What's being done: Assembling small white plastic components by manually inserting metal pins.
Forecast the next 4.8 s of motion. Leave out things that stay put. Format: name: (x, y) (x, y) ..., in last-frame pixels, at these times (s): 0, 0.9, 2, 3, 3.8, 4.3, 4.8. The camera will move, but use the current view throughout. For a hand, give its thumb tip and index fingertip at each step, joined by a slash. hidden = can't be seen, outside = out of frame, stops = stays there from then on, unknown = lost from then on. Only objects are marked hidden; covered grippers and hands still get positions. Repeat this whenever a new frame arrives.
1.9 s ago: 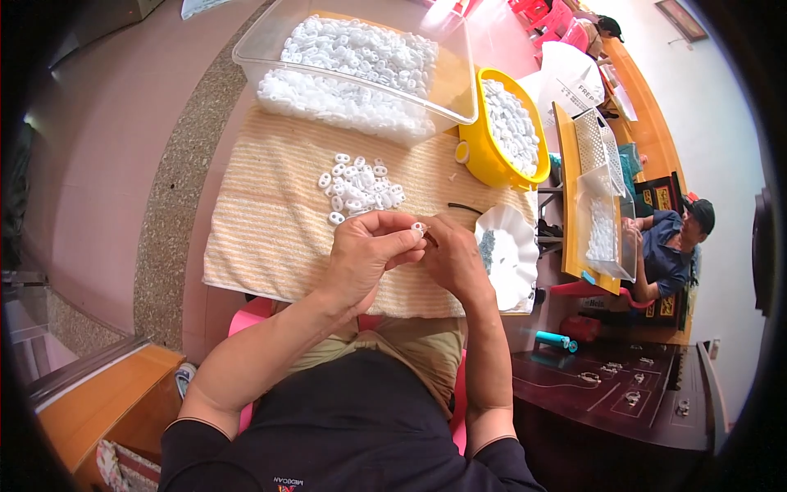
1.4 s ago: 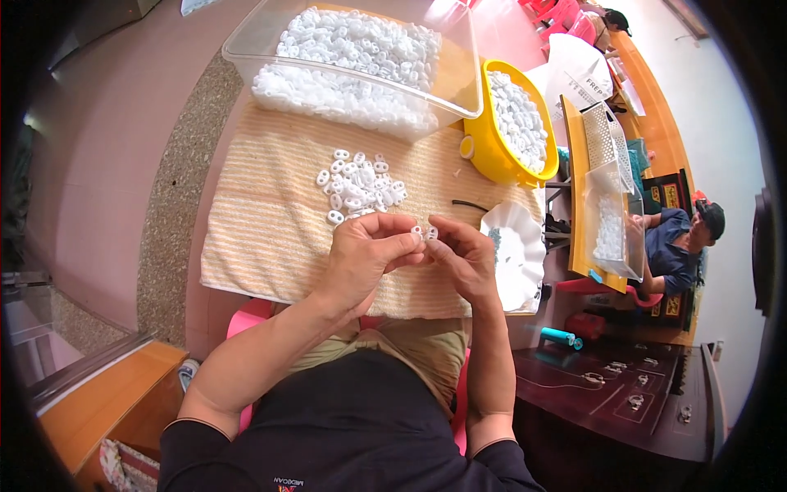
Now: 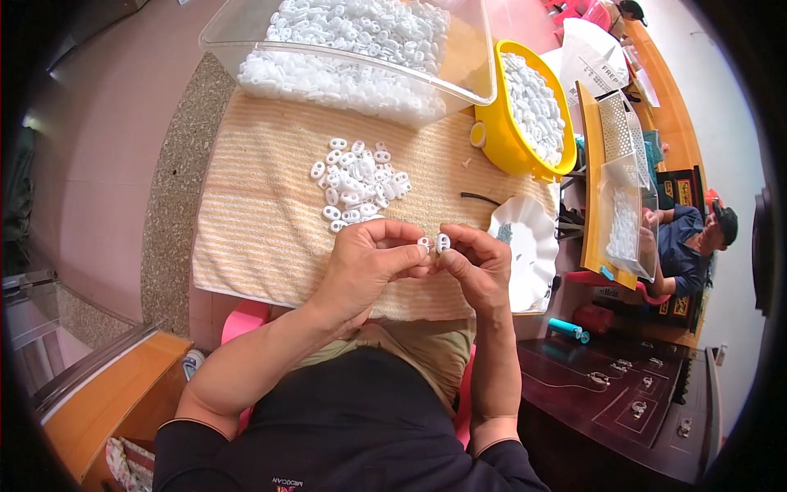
small white plastic insert: (423, 244) (426, 246) (433, 248) (442, 260) (442, 258) (449, 259) (557, 165)
white oval two-hole plastic housing: (443, 244) (436, 247) (442, 248) (449, 260) (448, 259) (453, 260) (559, 163)
left hand: (423, 247)/(422, 237) (423, 250)/(423, 240) (426, 249)/(430, 241) (436, 260)/(428, 262) (436, 261)/(434, 263) (436, 255)/(438, 257) (437, 254)/(442, 256)
right hand: (443, 253)/(442, 227) (437, 259)/(436, 232) (443, 259)/(439, 234) (444, 271)/(445, 248) (442, 271)/(443, 249) (442, 268)/(447, 256) (557, 171)/(559, 167)

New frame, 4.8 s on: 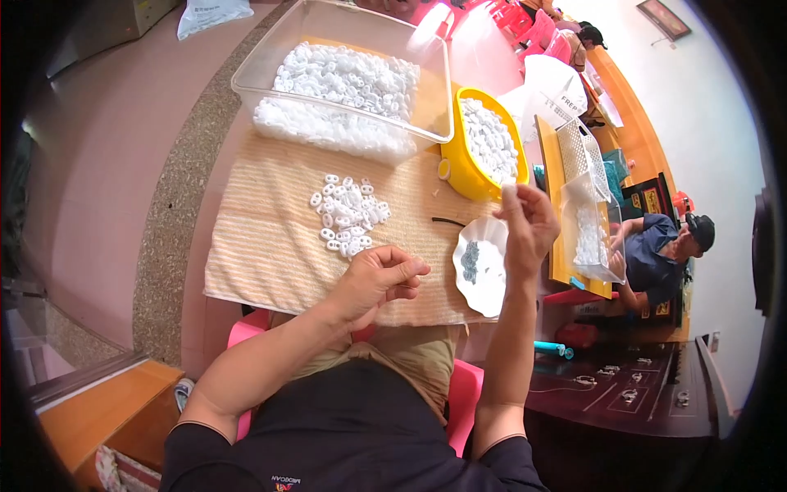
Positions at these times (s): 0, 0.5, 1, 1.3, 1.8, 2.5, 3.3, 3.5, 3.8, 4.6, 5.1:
small white plastic insert: hidden hidden hidden hidden (403, 229) (415, 253) (419, 258) (418, 260) stops
left hand: (415, 262)/(419, 265) (431, 280)/(427, 286) (436, 286)/(431, 290) (433, 280)/(429, 284) (427, 271)/(422, 277) (414, 255)/(416, 255) (415, 260)/(415, 258) (416, 263)/(415, 258) stops
right hand: (508, 188)/(510, 185) (428, 204)/(428, 192) (392, 220)/(393, 213) (393, 226)/(395, 223) (408, 236)/(410, 234) (421, 260)/(421, 254) (464, 272)/(464, 263) (495, 268)/(496, 259) (500, 269)/(503, 260) (508, 277)/(505, 268) (505, 274)/(503, 268)

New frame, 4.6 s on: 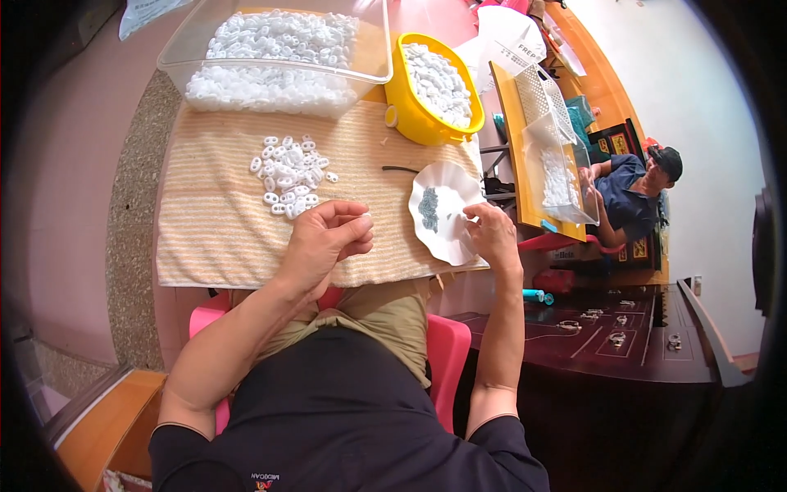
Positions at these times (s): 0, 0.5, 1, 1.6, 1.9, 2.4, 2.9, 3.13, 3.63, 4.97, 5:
small white plastic insert: (368, 215) (369, 217) (368, 219) (374, 223) (373, 222) (373, 224) (372, 225) (372, 226) (372, 228) stops
tiny metal spring pin: hidden hidden (468, 211) (395, 217) (382, 221) (378, 225) (378, 228) (378, 228) (377, 229) hidden hidden
left hand: (367, 218)/(365, 212) (368, 220)/(366, 214) (368, 222)/(366, 215) (370, 226)/(373, 218) (370, 227)/(372, 219) (368, 228)/(370, 220) (367, 228)/(368, 221) (368, 229)/(369, 222) (369, 230)/(371, 225) (375, 238)/(377, 230) (375, 238)/(377, 230)
right hand: (473, 223)/(469, 214) (470, 220)/(467, 214) (473, 214)/(471, 209) (401, 218)/(397, 216) (389, 224)/(384, 220) (385, 226)/(380, 223) (386, 229)/(382, 225) (386, 228)/(380, 223) (382, 229)/(377, 226) (384, 233)/(380, 240) (384, 232)/(380, 239)

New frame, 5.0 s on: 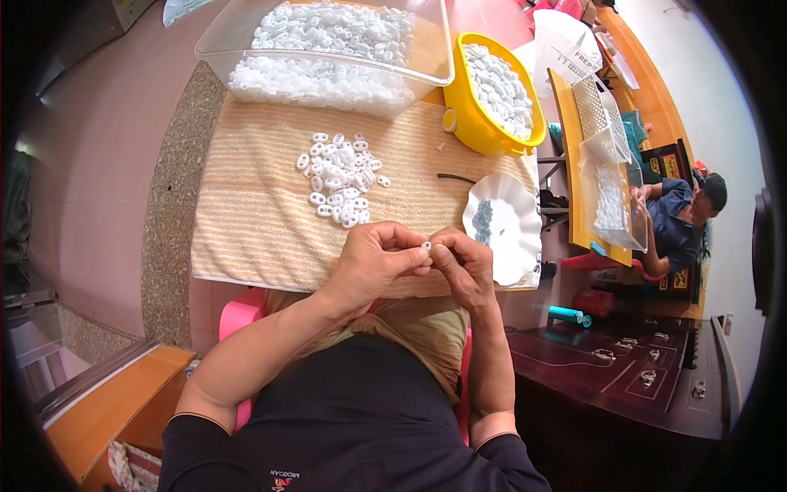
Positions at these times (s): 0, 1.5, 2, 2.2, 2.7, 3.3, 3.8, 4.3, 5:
small white plastic insert: (425, 246) (425, 236) (429, 237) (430, 236) (419, 226) (413, 219) (402, 206) (397, 207) (400, 216)
white oval two-hole plastic housing: hidden hidden hidden (380, 173) (412, 190) hidden hidden (422, 208) (420, 219)
left hand: (424, 252)/(427, 243) (422, 238)/(423, 233) (427, 243)/(427, 233) (427, 242)/(428, 233) (415, 228)/(416, 224) (408, 223)/(409, 216) (394, 209)/(395, 201) (391, 209)/(391, 202) (398, 219)/(397, 213)
right hand: (434, 246)/(429, 252) (437, 197)/(433, 200) (386, 170)/(386, 160) (385, 174)/(390, 167) (416, 194)/(416, 186) (418, 217)/(416, 198) (420, 220)/(412, 200) (421, 218)/(418, 200) (419, 231)/(415, 205)

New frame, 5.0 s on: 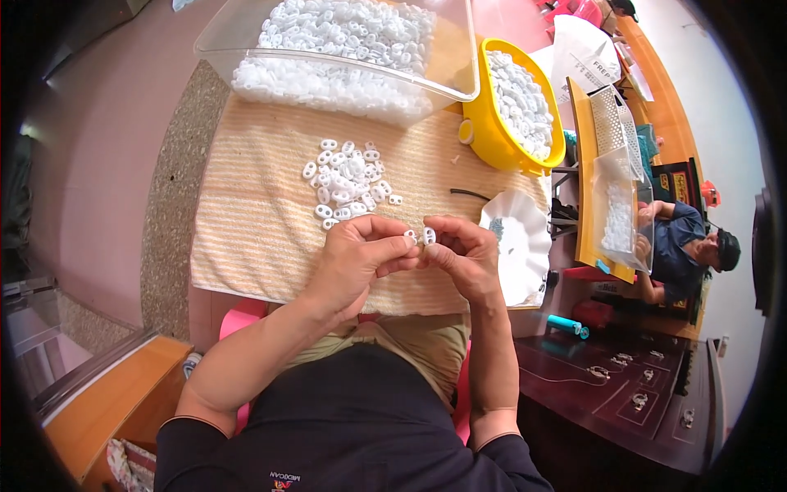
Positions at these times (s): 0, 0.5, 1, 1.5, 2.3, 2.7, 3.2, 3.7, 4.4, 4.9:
small white plastic insert: (409, 235) (412, 239) (413, 239) (413, 241) (416, 241) (418, 242) (423, 247) (424, 246) (425, 253) (425, 256)
white oval two-hole plastic housing: (429, 236) (430, 236) (430, 237) (430, 237) (427, 240) (427, 242) (431, 246) (433, 247) (432, 254) (430, 256)
left hand: (407, 239)/(406, 231) (408, 241)/(409, 234) (409, 241)/(410, 236) (409, 241)/(411, 236) (412, 243)/(413, 239) (413, 245)/(415, 239) (418, 249)/(421, 242) (419, 250)/(420, 243) (420, 254)/(416, 253) (421, 256)/(415, 258)
right hand: (428, 249)/(425, 221) (431, 249)/(428, 222) (430, 249)/(427, 223) (429, 248)/(427, 224) (426, 251)/(424, 227) (428, 251)/(425, 228) (433, 255)/(428, 231) (432, 260)/(431, 235) (428, 271)/(428, 240) (424, 270)/(426, 247)

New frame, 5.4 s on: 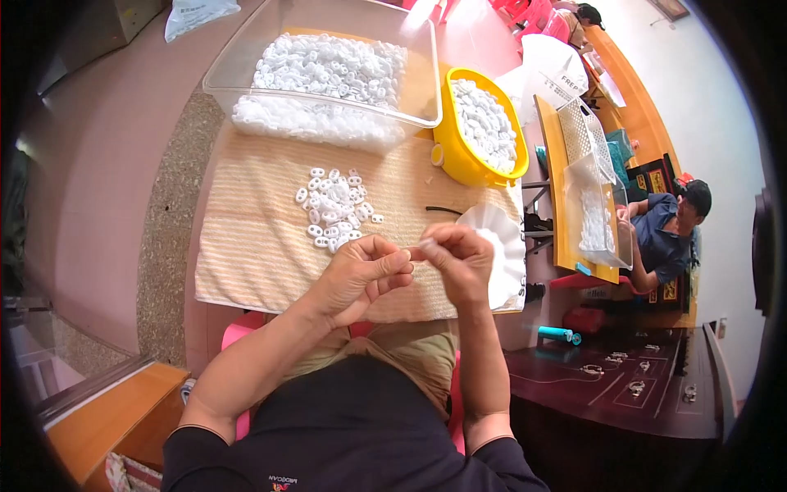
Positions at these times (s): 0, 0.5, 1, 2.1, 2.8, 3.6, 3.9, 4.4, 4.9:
small white plastic insert: (376, 219) (376, 219) (374, 218) (412, 261) (409, 262) (409, 264) stops
tiny metal spring pin: hidden hidden hidden hidden hidden (486, 258) (489, 264) (429, 270) (417, 269)
left hand: (400, 255)/(397, 257) (413, 268)/(410, 268) (431, 290)/(424, 291) (410, 264)/(414, 254) (410, 267)/(410, 254) unknown
right hand: (428, 246)/(433, 239) (492, 157)/(499, 141) (384, 225)/(384, 214) (424, 254)/(421, 246) (493, 255)/(494, 251) (492, 264)/(490, 256) (494, 267)/(493, 262) (433, 275)/(432, 271) (422, 273)/(419, 268)

